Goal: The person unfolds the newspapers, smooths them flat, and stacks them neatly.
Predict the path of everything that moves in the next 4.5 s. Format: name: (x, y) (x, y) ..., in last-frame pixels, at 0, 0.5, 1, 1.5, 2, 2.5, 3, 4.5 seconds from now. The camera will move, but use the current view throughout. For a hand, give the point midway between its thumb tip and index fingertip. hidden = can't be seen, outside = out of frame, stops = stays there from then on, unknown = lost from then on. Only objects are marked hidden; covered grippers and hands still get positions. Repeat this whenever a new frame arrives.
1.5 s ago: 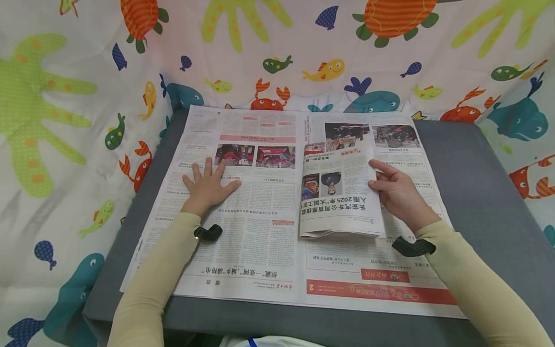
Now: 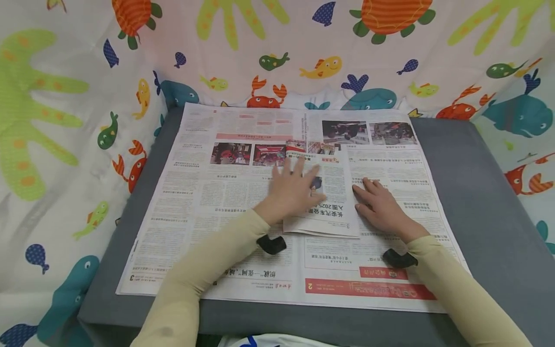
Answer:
newspaper with colorful city photos and illustration: (322, 189) (322, 189) (321, 189) (320, 190) (318, 184) (293, 185) (284, 186) (287, 183)
left hand: (322, 180) (353, 207) (352, 206) (339, 185) (291, 164) (244, 171) (199, 180) (295, 182)

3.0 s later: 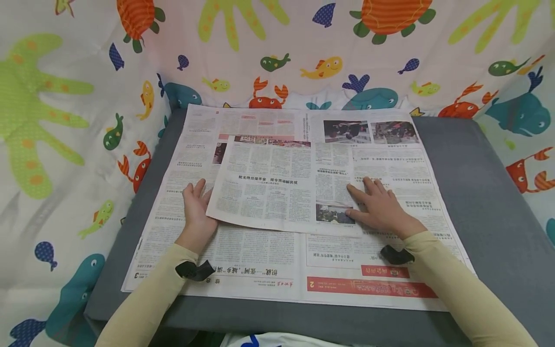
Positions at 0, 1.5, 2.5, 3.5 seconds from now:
newspaper with colorful city photos and illustration: (286, 185) (289, 182) (302, 178) (301, 177)
left hand: (202, 180) (296, 181) unknown
right hand: (349, 198) (310, 212) (280, 208) (277, 206)

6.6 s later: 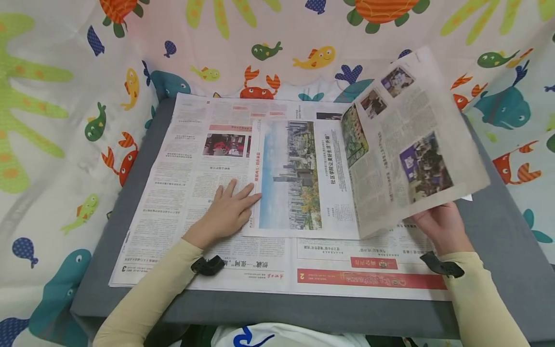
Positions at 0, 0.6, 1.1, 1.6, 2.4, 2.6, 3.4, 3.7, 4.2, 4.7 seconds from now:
newspaper with colorful city photos and illustration: (351, 173) (335, 173) (327, 173) (328, 174) (300, 185) stops
left hand: (259, 201) (244, 204) (268, 178) (285, 179) (308, 233) (311, 229) (330, 227) (357, 230) (379, 235) (377, 233)

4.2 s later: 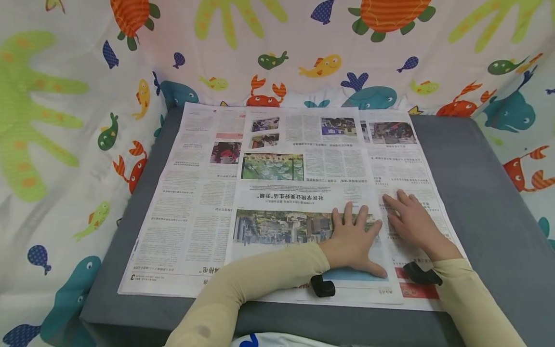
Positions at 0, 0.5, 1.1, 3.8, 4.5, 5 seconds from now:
left hand: (385, 244) (383, 242) (375, 216) unknown
right hand: (386, 204) (386, 205) (385, 204) (389, 207) (388, 207) (389, 188)

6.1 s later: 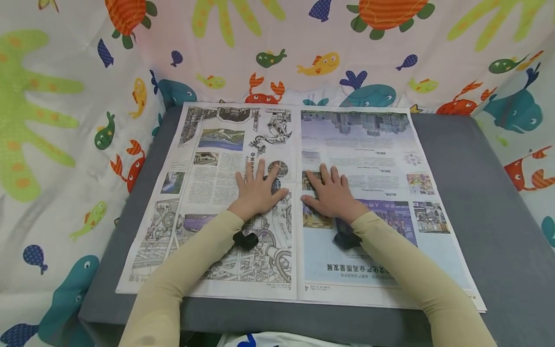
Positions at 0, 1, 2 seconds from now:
right hand: (308, 184) (363, 183) (391, 185)

